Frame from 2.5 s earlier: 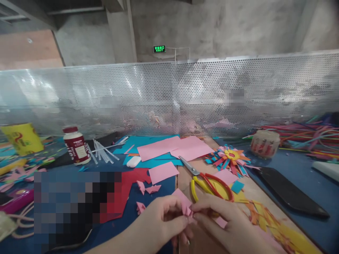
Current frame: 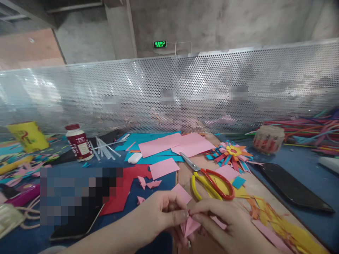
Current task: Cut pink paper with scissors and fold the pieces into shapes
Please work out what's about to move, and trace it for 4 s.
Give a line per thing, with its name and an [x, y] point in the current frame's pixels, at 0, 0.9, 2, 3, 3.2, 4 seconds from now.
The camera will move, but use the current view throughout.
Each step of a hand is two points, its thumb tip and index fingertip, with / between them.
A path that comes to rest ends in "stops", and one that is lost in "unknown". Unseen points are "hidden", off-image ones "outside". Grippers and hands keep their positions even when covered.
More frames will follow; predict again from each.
small folded pink paper piece: [189, 223] [188, 224] [189, 224] [188, 217] [188, 218] [189, 215]
left hand: [195, 213]/[196, 220] [194, 215]/[194, 220] [192, 225]/[193, 220] [192, 217]/[195, 218] [191, 216]/[194, 218] [191, 210]/[190, 209]
right hand: [196, 214]/[189, 219] [201, 219]/[192, 225] [204, 220]/[195, 226] [201, 221]/[196, 226] [202, 224]/[196, 229] [197, 214]/[193, 224]

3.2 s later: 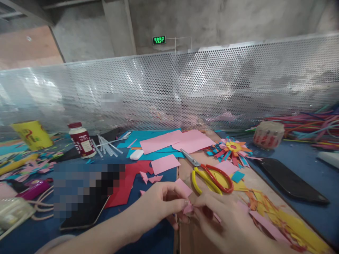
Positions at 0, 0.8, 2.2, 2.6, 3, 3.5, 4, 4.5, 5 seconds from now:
small folded pink paper piece: [189, 209] [189, 206] [189, 203] [190, 206] [189, 207] [189, 207] [189, 208] [189, 208] [190, 202]
left hand: [191, 207]/[194, 209] [192, 201]/[191, 201] [194, 209]/[191, 203] [192, 198]/[193, 200] [191, 198]/[192, 201] [191, 200]/[192, 203] [191, 200]/[191, 204] [192, 200]/[193, 205] [190, 203]/[188, 198]
right hand: [202, 214]/[196, 219] [197, 205]/[193, 214] [193, 202]/[198, 213] [194, 202]/[198, 212] [192, 203]/[195, 211] [191, 205]/[195, 213] [192, 205]/[196, 213] [192, 203]/[195, 211] [191, 201]/[194, 207]

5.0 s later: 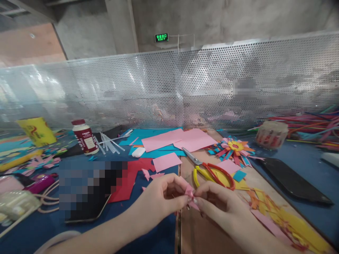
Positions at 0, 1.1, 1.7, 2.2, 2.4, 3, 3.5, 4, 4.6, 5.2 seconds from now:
left hand: [191, 200]/[189, 195] [193, 203]/[193, 203] [192, 206]/[196, 205] [192, 205]/[193, 202] [191, 202]/[191, 199] [194, 199]/[183, 197] [198, 205]/[196, 200] [201, 208]/[198, 204] [194, 204]/[195, 203] [193, 202]/[193, 200]
right hand: [193, 198]/[195, 204] [194, 202]/[195, 207] [194, 203]/[196, 209] [193, 204]/[195, 207] [195, 200]/[193, 203] [204, 198]/[202, 197] [204, 201]/[200, 203] [206, 197]/[200, 202] [204, 199]/[200, 203] [202, 199]/[194, 198]

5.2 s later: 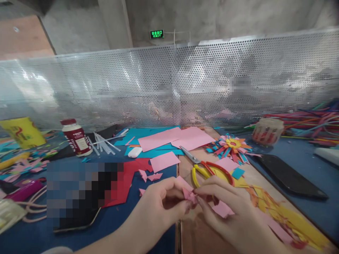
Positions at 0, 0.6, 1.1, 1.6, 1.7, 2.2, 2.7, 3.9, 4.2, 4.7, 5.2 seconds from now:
left hand: [193, 204]/[193, 201] [193, 205]/[192, 200] [194, 204]/[192, 201] [196, 209]/[200, 205] [195, 210]/[201, 207] [195, 210]/[200, 210] [194, 211]/[202, 213] [194, 205]/[191, 206] [194, 204]/[191, 204] [190, 197]/[186, 190] [194, 202]/[201, 197]
right hand: [202, 200]/[195, 199] [203, 195]/[199, 202] [199, 195]/[198, 205] [200, 201]/[195, 203] [200, 201]/[195, 202] [201, 199]/[196, 204] [203, 199]/[196, 205] [196, 196]/[195, 207] [193, 195]/[196, 206] [197, 185]/[194, 199] [196, 198]/[195, 208]

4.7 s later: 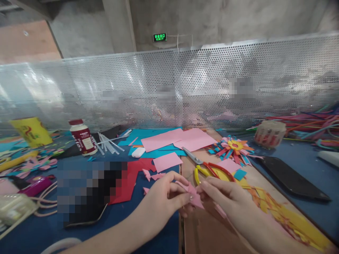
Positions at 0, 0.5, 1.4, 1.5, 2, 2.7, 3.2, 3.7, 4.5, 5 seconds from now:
small folded pink paper piece: [194, 197] [192, 197] [194, 200] [194, 197] [194, 201] [196, 203] [194, 200] [196, 203] [196, 204] [196, 199]
left hand: [193, 195]/[189, 189] [198, 199]/[204, 195] [191, 196]/[194, 202] [191, 192]/[193, 196] [195, 200]/[195, 203] [196, 204]/[197, 206] [193, 206]/[195, 206] [199, 207]/[199, 206] [193, 209]/[196, 213] [196, 206]/[197, 203]
right hand: [200, 184]/[197, 198] [200, 196]/[198, 205] [198, 192]/[199, 204] [202, 189]/[197, 193] [213, 221]/[191, 216] [211, 217]/[198, 219] [204, 204]/[195, 193] [214, 219]/[203, 219] [202, 203]/[202, 209] [209, 194]/[198, 183]

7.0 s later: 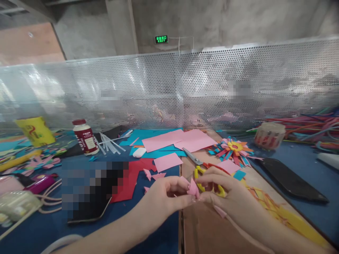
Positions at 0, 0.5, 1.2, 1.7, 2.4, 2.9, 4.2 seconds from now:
small folded pink paper piece: [193, 190] [194, 194] [193, 187] [197, 193] [195, 197] [194, 198] [197, 201]
left hand: [197, 200]/[195, 198] [194, 199]/[197, 203] [193, 191]/[194, 190] [192, 193]/[198, 195] [191, 196]/[192, 199] [192, 198]/[193, 196] [196, 203]/[196, 201]
right hand: [198, 194]/[195, 190] [196, 205]/[195, 201] [200, 187]/[198, 193] [207, 197]/[205, 204] [204, 200]/[201, 206] [200, 197]/[197, 204] [200, 199]/[202, 206]

